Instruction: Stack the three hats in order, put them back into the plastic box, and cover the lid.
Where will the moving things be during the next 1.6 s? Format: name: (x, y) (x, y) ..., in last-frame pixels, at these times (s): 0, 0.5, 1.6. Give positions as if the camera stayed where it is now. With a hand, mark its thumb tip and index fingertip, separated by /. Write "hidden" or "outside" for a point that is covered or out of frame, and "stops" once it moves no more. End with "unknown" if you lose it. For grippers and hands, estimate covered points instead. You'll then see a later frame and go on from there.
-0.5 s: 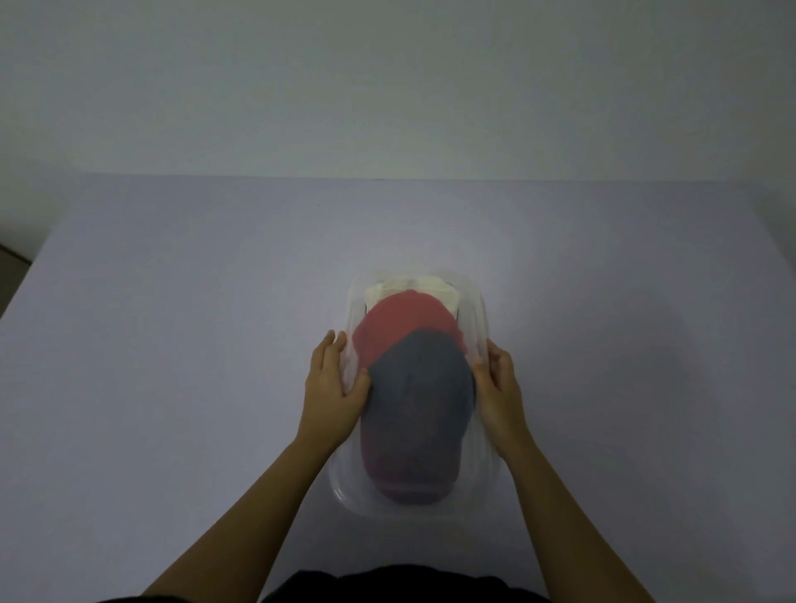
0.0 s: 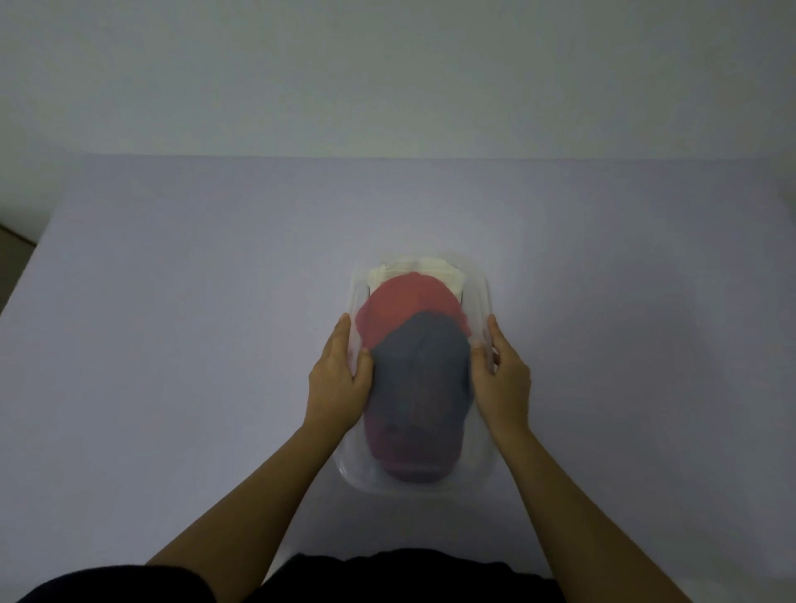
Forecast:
clear plastic lid: (417, 373) (420, 373) (440, 205)
clear plastic box with three stacked hats: (417, 372) (420, 376) (440, 208)
left hand: (366, 345)/(344, 315) (375, 389)/(339, 367) (405, 205)/(376, 211)
right hand: (478, 340)/(493, 316) (467, 401)/(491, 382) (480, 213)/(502, 206)

